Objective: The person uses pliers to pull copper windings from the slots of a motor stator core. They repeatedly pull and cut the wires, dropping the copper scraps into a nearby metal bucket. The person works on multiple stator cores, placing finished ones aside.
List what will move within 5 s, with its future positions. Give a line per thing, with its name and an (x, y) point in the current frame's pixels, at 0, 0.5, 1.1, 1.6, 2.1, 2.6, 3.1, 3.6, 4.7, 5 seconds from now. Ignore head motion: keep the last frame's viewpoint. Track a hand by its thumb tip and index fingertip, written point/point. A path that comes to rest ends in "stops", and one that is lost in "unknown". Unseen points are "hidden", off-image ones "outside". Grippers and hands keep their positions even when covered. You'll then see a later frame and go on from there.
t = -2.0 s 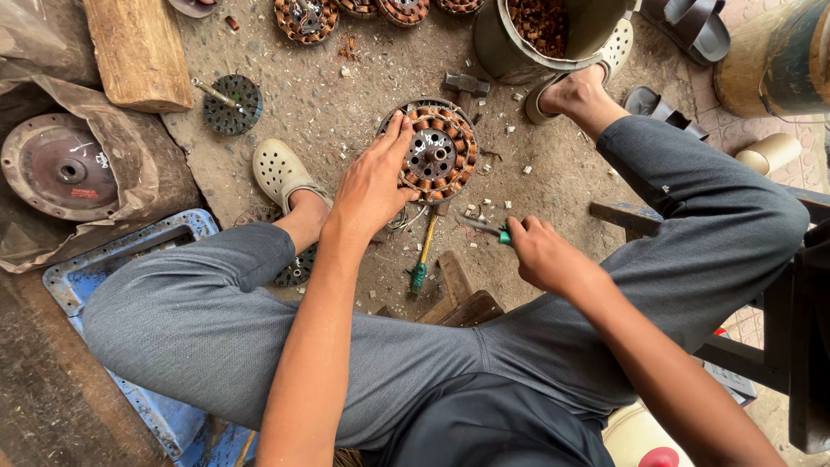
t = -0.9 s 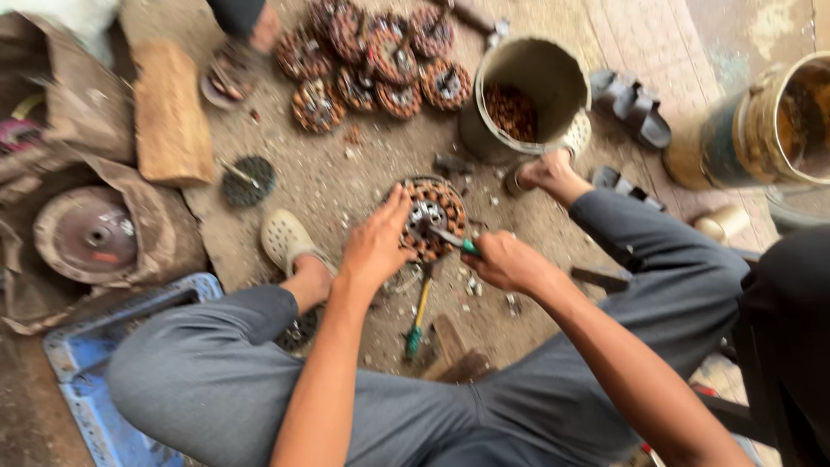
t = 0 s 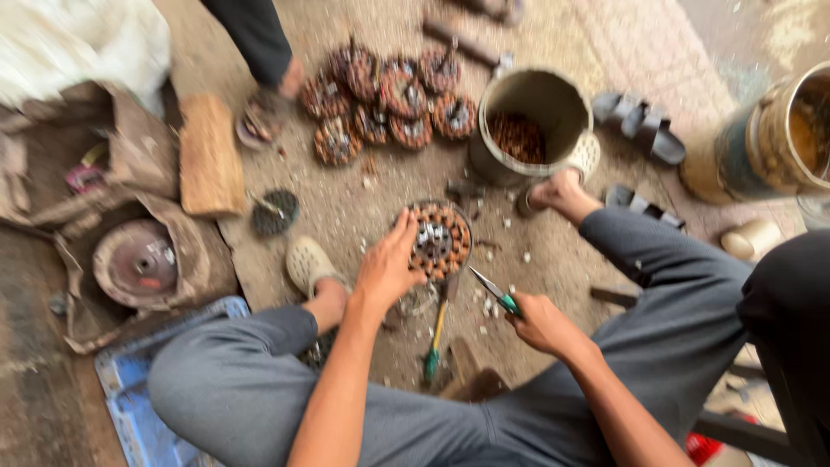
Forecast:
green-handled long-nose pliers: (502, 298) (501, 288) (522, 246) (512, 220) (501, 193) (510, 191) (503, 167) (494, 233) (443, 252) (443, 244)
round copper-wound stator with shaft: (434, 241) (434, 260) (404, 286) (366, 318) (366, 318) (366, 318) (366, 318) (366, 318) (405, 219) (404, 213)
left hand: (424, 283)/(410, 215) (432, 247)/(442, 220) (468, 312)/(477, 293) (492, 330)/(495, 307) (495, 352)/(490, 323) (494, 374)/(484, 344) (513, 406)/(498, 374) (490, 437)/(476, 402) (384, 247)/(366, 191) (393, 256)/(370, 190)
right hand: (512, 317)/(516, 311) (504, 303)/(506, 296) (503, 238)/(505, 232) (500, 238)/(501, 232) (496, 228)/(497, 222) (498, 209)/(502, 201) (503, 233)/(506, 223) (490, 255)/(491, 248) (444, 266)/(457, 267) (443, 257)/(458, 264)

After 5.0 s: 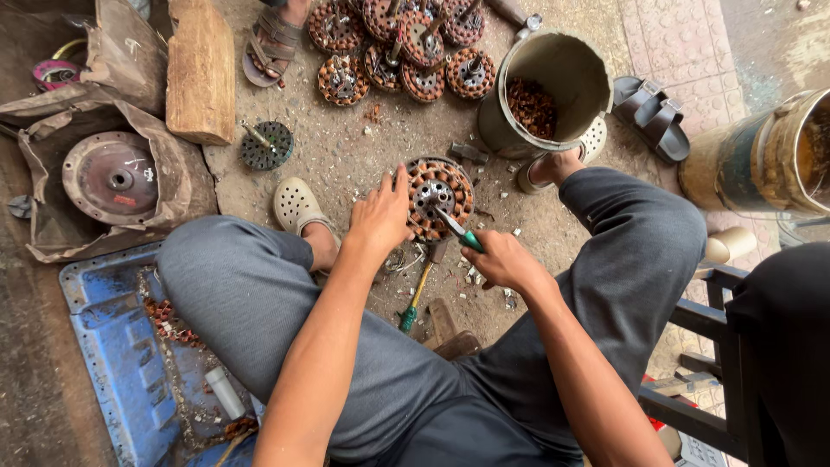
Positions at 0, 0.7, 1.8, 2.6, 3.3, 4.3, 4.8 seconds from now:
green-handled long-nose pliers: (464, 235) (476, 230) (465, 229) (477, 241) (469, 225) (466, 316) (487, 264)
left hand: (408, 238)/(395, 163) (406, 242)/(406, 164) (407, 241)/(408, 161) (407, 240)/(407, 162) (406, 239)/(408, 163) (407, 221)/(415, 164) (443, 211)/(438, 181)
right hand: (463, 249)/(475, 258) (472, 244)/(485, 253) (457, 261)/(484, 242) (476, 258)/(490, 254) (469, 251)/(492, 237) (477, 334)/(486, 327) (504, 288)/(496, 275)

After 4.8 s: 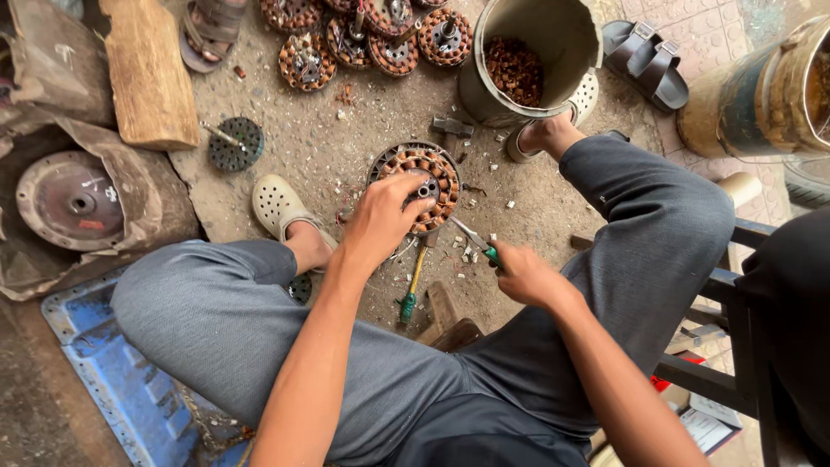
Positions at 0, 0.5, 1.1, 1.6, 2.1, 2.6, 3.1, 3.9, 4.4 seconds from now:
green-handled long-nose pliers: (485, 246) (493, 254) (526, 245) (474, 199) (481, 196) (483, 237) (505, 238) (441, 239) (437, 241)
round copper-wound stator with shaft: (419, 189) (421, 196) (426, 232) (420, 242) (411, 227) (405, 228) (398, 204) (424, 192) (423, 195)
left hand: (431, 200)/(422, 167) (415, 160)/(408, 159) (392, 166)/(402, 170) (406, 168)/(413, 176) (408, 155)/(406, 178) (422, 179)/(413, 166) (413, 164)/(400, 157) (426, 190)/(420, 177) (428, 192)/(420, 176)
right hand: (505, 270)/(495, 257) (489, 279)/(475, 259) (547, 259)/(519, 208) (508, 192)/(438, 176) (514, 185)/(457, 169) (487, 268)/(518, 259) (513, 260)/(502, 230) (437, 245)/(422, 262) (430, 249)/(423, 269)

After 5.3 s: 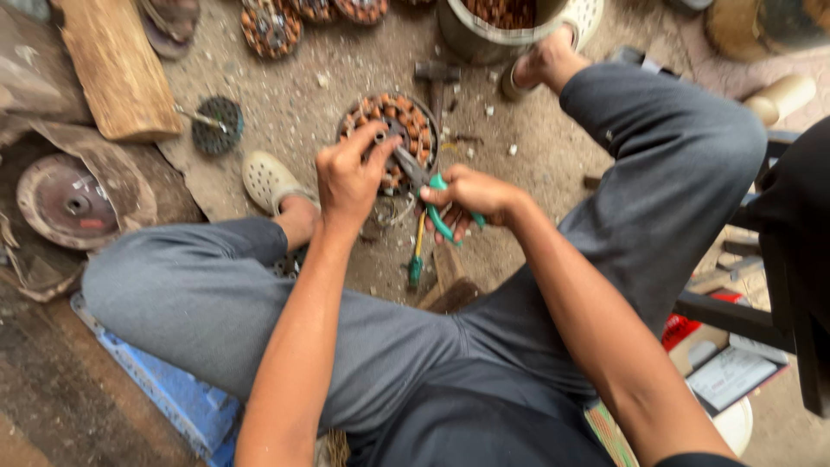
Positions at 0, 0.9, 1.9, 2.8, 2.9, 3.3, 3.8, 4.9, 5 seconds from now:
green-handled long-nose pliers: (427, 185) (421, 178) (415, 188) (455, 162) (483, 152) (447, 195) (437, 194) stops
left hand: (394, 139)/(382, 125) (347, 113)/(360, 115) (396, 99)/(362, 88) (378, 91)/(355, 89) (362, 84)/(352, 90) (361, 81)/(352, 84) (364, 75)/(355, 81) (368, 72)/(352, 78) (369, 75)/(348, 74)
right hand: (423, 191)/(423, 212) (415, 182)/(420, 201) (404, 194)/(409, 213) (462, 203)/(469, 157) (471, 202)/(491, 145) (456, 230)/(458, 207) (455, 230)/(455, 177) (449, 230)/(449, 222) (445, 218)/(445, 199)

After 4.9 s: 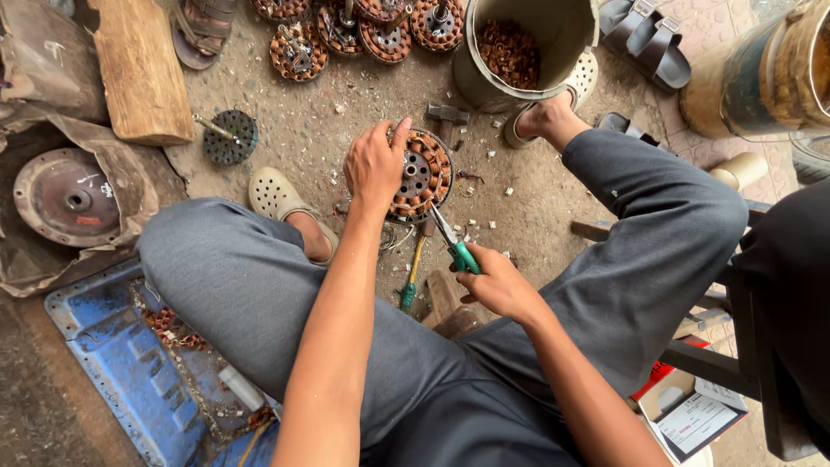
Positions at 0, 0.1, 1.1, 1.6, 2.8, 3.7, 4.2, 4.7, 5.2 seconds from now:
green-handled long-nose pliers: (456, 246) (458, 249) (451, 239) (445, 220) (472, 256) (471, 233) (459, 238) (462, 234) (462, 246)
small clump of copper winding: hidden hidden hidden hidden hidden (449, 186) (448, 187) (444, 198) (453, 205)
left hand: (408, 125)/(387, 127) (410, 128)/(386, 123) (419, 133)/(389, 131) (423, 126)/(393, 121) (421, 129)/(391, 129) (424, 125)/(395, 127) (428, 124)/(399, 124) (430, 127)/(402, 124) (430, 131)/(401, 129)
right hand: (464, 279)/(463, 272) (460, 267)/(461, 249) (461, 261)/(459, 235) (457, 234)/(455, 210) (461, 272)/(465, 253) (462, 245)/(464, 241) (465, 236)/(433, 243) (454, 240)/(462, 227) (478, 236)/(456, 251)

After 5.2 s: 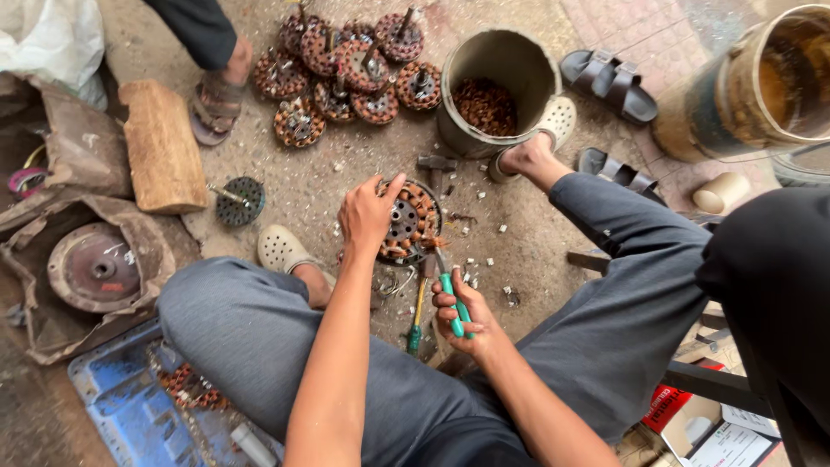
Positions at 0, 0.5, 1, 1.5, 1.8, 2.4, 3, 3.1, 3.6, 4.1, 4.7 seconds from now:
green-handled long-nose pliers: (446, 280) (483, 309) (513, 267) (505, 265) (500, 268) (470, 240) (462, 254) (471, 233) (464, 215) (468, 325) (473, 243)
small clump of copper winding: (433, 243) (462, 260) (501, 219) (503, 111) hidden hidden hidden hidden hidden hidden hidden
left hand: (402, 178)/(378, 179) (368, 163)/(358, 162) (501, 232)/(502, 209) (505, 120)/(492, 92) (447, 131)/(437, 106) (385, 195)/(372, 190) stops
right hand: (460, 268)/(440, 286) (479, 321)/(460, 334) (508, 282)/(482, 285) (495, 277)/(487, 265) (493, 281)/(490, 269) (472, 250)/(471, 222) (474, 256)/(457, 234) (485, 237)/(466, 208) (482, 218)/(467, 190) (477, 313)/(463, 303) (475, 263)/(469, 251)

